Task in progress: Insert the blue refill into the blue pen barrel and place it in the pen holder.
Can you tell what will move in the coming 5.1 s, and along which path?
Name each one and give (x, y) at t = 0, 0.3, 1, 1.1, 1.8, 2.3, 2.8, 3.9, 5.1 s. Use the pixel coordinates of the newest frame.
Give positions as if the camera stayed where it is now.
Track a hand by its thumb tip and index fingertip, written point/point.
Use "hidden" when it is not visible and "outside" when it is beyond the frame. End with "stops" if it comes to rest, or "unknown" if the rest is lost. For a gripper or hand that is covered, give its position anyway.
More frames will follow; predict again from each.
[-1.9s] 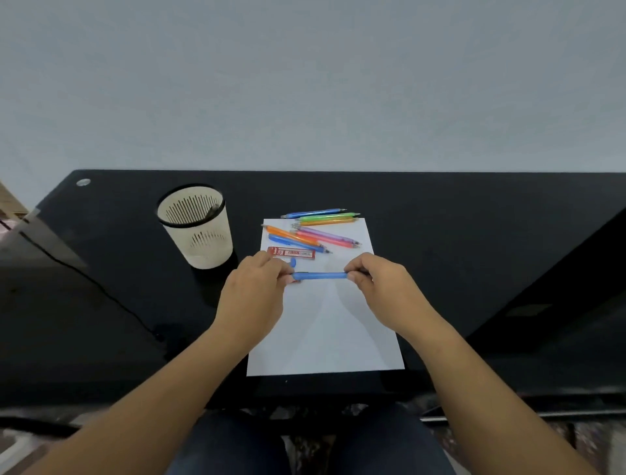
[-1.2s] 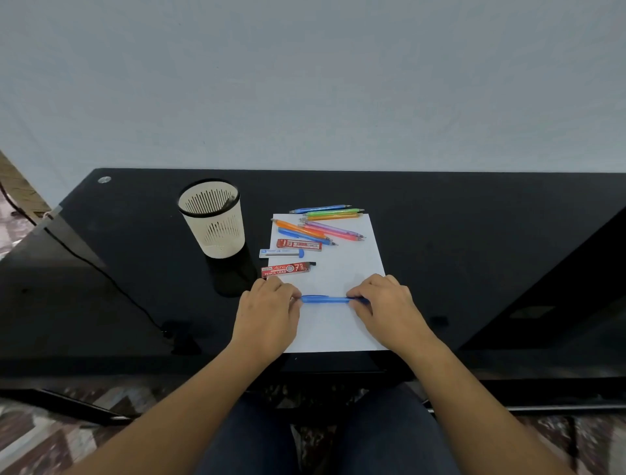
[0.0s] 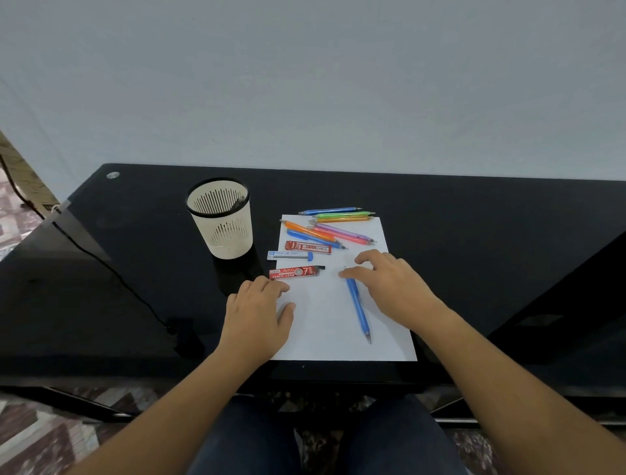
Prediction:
blue mechanical pencil: (358, 308) (350, 302) (324, 298) (324, 301) (317, 302) stops
small clear pencil cap: hidden hidden hidden hidden (355, 304) (370, 301) (365, 298) hidden hidden
left hand: (292, 298)/(288, 279) (292, 297)/(289, 280) (315, 300)/(315, 287) (311, 305)/(312, 294) (297, 305)/(300, 294) (293, 302)/(296, 291) (294, 303)/(296, 291) (294, 302)/(298, 290) (299, 304)/(302, 291)
right hand: (365, 285)/(337, 266) (360, 288)/(346, 278) (342, 295)/(336, 286) (340, 298)/(334, 287) (353, 302)/(349, 294) (371, 296)/(365, 287) (370, 296)/(362, 291) (355, 294)/(351, 290) (356, 294)/(350, 276)

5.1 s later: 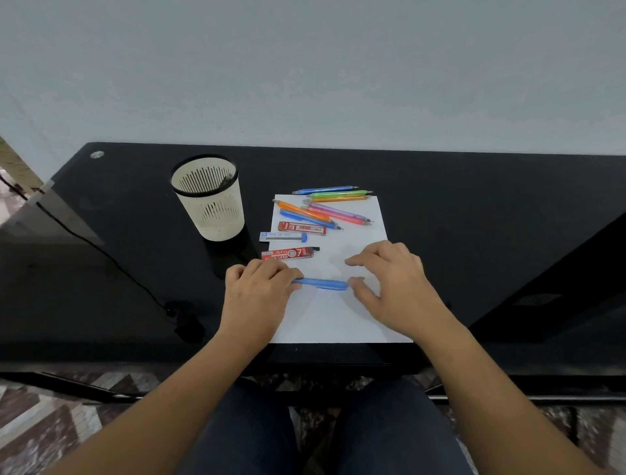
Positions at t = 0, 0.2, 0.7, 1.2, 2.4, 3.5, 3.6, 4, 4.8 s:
blue mechanical pencil: (311, 282) (319, 282) (310, 298) stops
red 0.7 lead refill case: (288, 254) (288, 254) (288, 254) (289, 252) (304, 263) (308, 259) (308, 259) (307, 261) (301, 261)
left hand: (292, 286)/(295, 273) (300, 286)/(303, 274) (307, 291)/(307, 278) (289, 254)/(286, 232) (271, 281)/(301, 241) (275, 275)/(307, 226) (273, 277)/(306, 230) (272, 273)/(306, 239) (273, 277)/(293, 249)
right hand: (351, 276)/(345, 257) (333, 284)/(329, 270) (335, 307)/(334, 301) (350, 277)/(348, 264) (334, 267)/(330, 258) (335, 262)/(333, 254) (335, 262)/(333, 255) (335, 266)/(333, 261) (353, 264)/(343, 249)

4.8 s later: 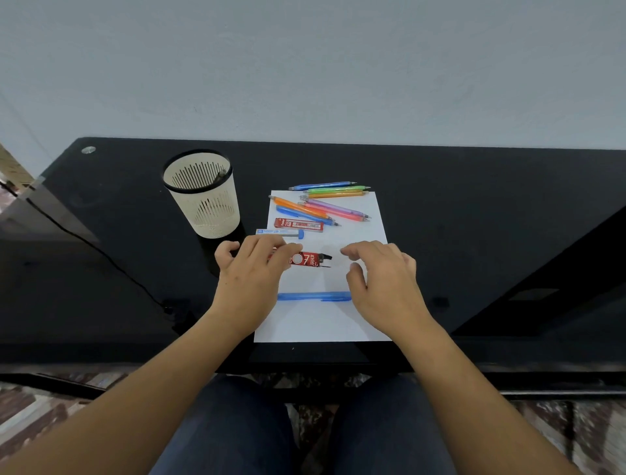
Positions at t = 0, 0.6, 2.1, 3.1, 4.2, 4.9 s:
blue mechanical pencil: (308, 296) (308, 296) (308, 296) (308, 296) (308, 296) (296, 276)
red 0.7 lead refill case: (297, 259) (297, 258) (297, 261) (284, 262) hidden (283, 267)
thin pencil lead: (324, 266) (327, 267) (331, 248) (330, 252) (326, 268) (350, 267)
left hand: (269, 275)/(290, 246) (268, 274)/(289, 244) (270, 280)/(296, 249) (269, 269)/(280, 237) (315, 269)/(311, 259) (288, 266)/(292, 259)
right hand: (350, 261)/(341, 246) (332, 265)/(330, 262) (351, 248)/(351, 247) (350, 251)/(350, 249) (341, 276)/(341, 268) (363, 268)/(362, 268)

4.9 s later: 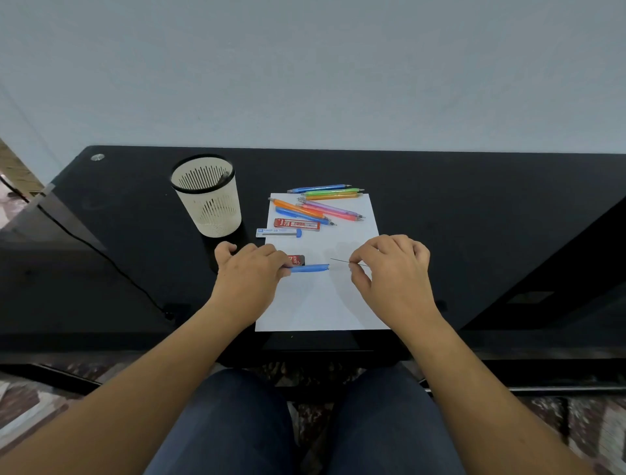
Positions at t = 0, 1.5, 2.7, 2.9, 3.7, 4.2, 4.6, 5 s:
blue mechanical pencil: (294, 268) (271, 254) (279, 254) (281, 256) (287, 259) (260, 248) (262, 247) (286, 255)
thin pencil lead: (344, 261) (335, 258) (324, 255) (324, 258) (328, 261) hidden hidden hidden
left hand: (287, 261)/(290, 255) (271, 258)/(274, 248) (264, 265)/(274, 246) (265, 268)/(276, 248) (265, 275)/(280, 252) (260, 253)/(260, 242) (262, 253)/(263, 240) (264, 265)/(276, 243)
right hand: (356, 261)/(356, 262) (345, 260)/(344, 260) (332, 260)/(334, 255) (331, 261)/(333, 259) (326, 262)/(330, 254) (331, 266)/(340, 231) (335, 266)/(338, 237) (361, 269)/(352, 253)

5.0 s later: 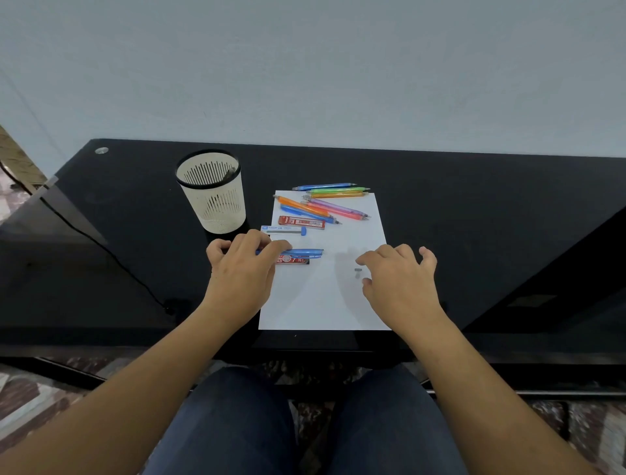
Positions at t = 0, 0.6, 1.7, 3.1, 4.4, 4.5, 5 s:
blue mechanical pencil: (291, 253) (303, 255) (303, 264) stops
small clear pencil cap: (358, 269) (358, 269) hidden hidden (342, 261) stops
left hand: (268, 263)/(281, 241) (280, 263)/(294, 243) (283, 268)/(295, 252) (282, 268)/(293, 251) (281, 262)/(291, 244) (280, 264)/(292, 245) (278, 266)/(289, 249)
right hand: (367, 269)/(358, 252) (365, 261)/(360, 261) (350, 255)/(349, 251) (350, 266)/(348, 259) (348, 264)/(338, 248) (347, 266)/(337, 242) (339, 261)/(337, 253)

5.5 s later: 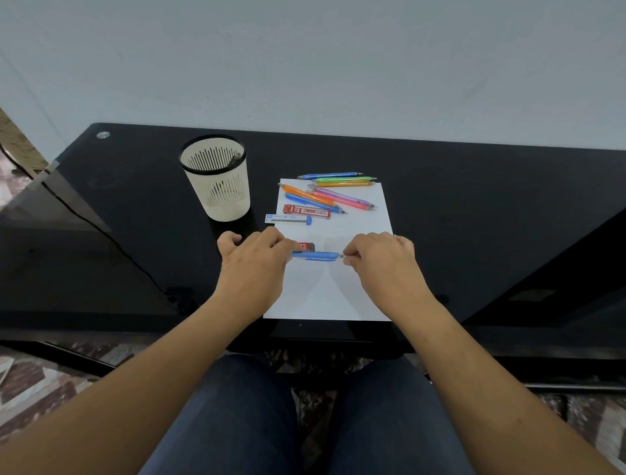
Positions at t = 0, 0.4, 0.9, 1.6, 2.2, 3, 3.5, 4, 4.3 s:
blue mechanical pencil: (305, 256) (310, 259) (309, 257) (320, 241) (344, 235) (359, 225) (359, 226) (358, 223) (363, 195)
small clear pencil cap: (342, 256) (345, 260) (345, 253) (350, 223) (376, 208) (379, 183) (377, 181) (379, 179) (399, 160)
left hand: (282, 256)/(295, 241) (286, 257)/(303, 240) (287, 251)/(302, 238) (300, 247)/(305, 231) (302, 256)/(300, 235) (273, 257)/(278, 248) (273, 257)/(277, 248) (273, 257)/(278, 247) (262, 245)/(260, 234)
right hand: (344, 252)/(344, 246) (341, 255)/(345, 250) (341, 250)/(346, 237) (348, 232)/(358, 205) (362, 209)/(370, 194) (369, 188)/(379, 172) (366, 190)/(376, 171) (365, 189)/(380, 165) (385, 164)/(396, 147)

